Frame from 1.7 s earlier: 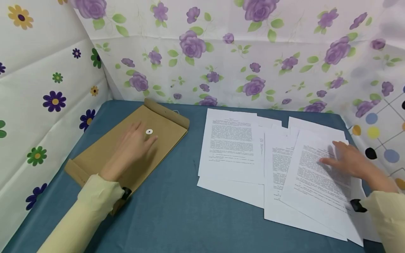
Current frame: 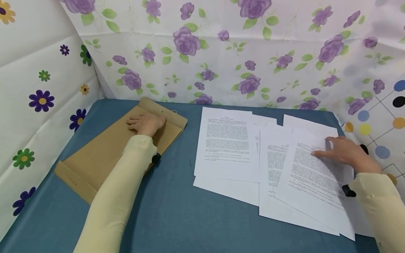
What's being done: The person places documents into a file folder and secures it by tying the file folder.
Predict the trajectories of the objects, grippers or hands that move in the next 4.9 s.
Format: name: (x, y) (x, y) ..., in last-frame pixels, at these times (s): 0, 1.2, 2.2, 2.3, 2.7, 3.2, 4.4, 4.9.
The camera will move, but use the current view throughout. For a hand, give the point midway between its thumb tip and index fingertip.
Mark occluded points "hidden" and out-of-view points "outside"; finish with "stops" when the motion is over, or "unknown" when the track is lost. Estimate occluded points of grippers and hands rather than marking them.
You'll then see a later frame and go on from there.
brown paper file envelope: (119, 151) (127, 157) (124, 154) (123, 154) (123, 153) (121, 152) (122, 150) (124, 151)
white printed sheet: (312, 176) (310, 176) (311, 176) (311, 175) (316, 166) (324, 151) (312, 111) (255, 100)
left hand: (151, 114) (172, 137) (169, 153) (169, 154) (169, 151) (165, 148) (160, 141) (167, 145)
right hand: (316, 146) (322, 150) (322, 149) (328, 148) unknown

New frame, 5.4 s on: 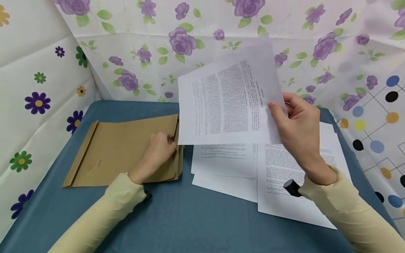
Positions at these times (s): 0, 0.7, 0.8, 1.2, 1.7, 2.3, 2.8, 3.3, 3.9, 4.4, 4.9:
white printed sheet: (227, 100) (214, 125) (215, 126) (210, 130) (207, 134) (190, 137) (180, 140) (181, 141) (184, 142) (181, 144) (185, 146)
left hand: (172, 141) (168, 141) (168, 140) (166, 136) (165, 134) (168, 138) (170, 136) (172, 139) (175, 137) (170, 141) (174, 145)
right hand: (265, 101) (244, 121) (243, 123) (238, 128) (235, 135) (210, 134) (190, 135) (187, 138) (185, 137) (190, 148) (182, 152)

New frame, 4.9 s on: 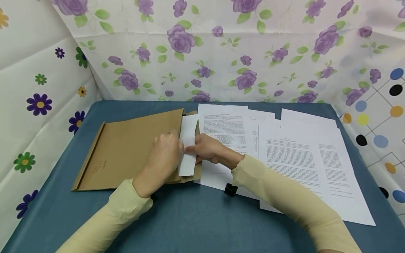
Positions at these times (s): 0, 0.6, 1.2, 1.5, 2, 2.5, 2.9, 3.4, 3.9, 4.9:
right hand: (183, 150) (184, 150) (176, 150) (177, 146) (195, 137) (234, 131) (241, 119) (234, 111) (229, 111) (229, 114)

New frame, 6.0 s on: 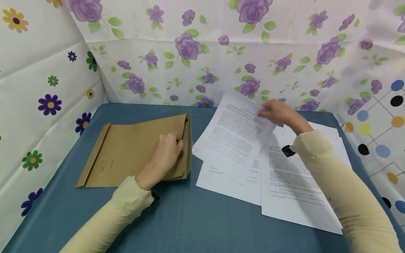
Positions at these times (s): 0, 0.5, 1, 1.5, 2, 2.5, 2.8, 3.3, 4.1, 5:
white printed sheet: (235, 134) (244, 131) (253, 123) (247, 96) (234, 100) (228, 119) (226, 127) (222, 131) (220, 132) (220, 133)
right hand: (253, 115) (264, 117) (281, 111) (284, 97) (268, 102) (259, 119) (258, 124) (251, 127) (241, 130) (237, 135)

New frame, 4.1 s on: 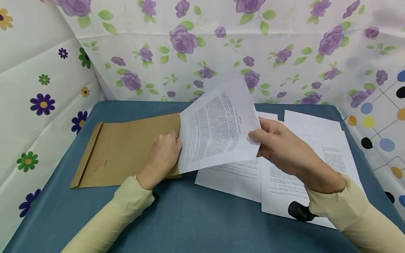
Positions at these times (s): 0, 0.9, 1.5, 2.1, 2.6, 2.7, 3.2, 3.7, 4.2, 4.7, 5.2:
white printed sheet: (216, 129) (216, 131) (212, 134) (214, 138) (214, 148) (214, 147) (211, 148) (210, 145) (208, 143) (206, 146) (205, 146)
right hand: (239, 126) (235, 132) (230, 138) (238, 123) (239, 123) (239, 124) (235, 120) (227, 111) stops

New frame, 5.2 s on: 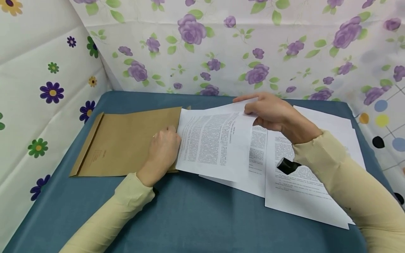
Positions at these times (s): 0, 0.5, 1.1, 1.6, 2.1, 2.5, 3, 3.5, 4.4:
white printed sheet: (210, 139) (208, 139) (203, 139) (194, 138) (189, 138) (188, 139) (187, 140) (189, 141) (184, 138)
right hand: (235, 106) (232, 104) (221, 117) (210, 130) (209, 134) (192, 133) (196, 141) (194, 142) (182, 140)

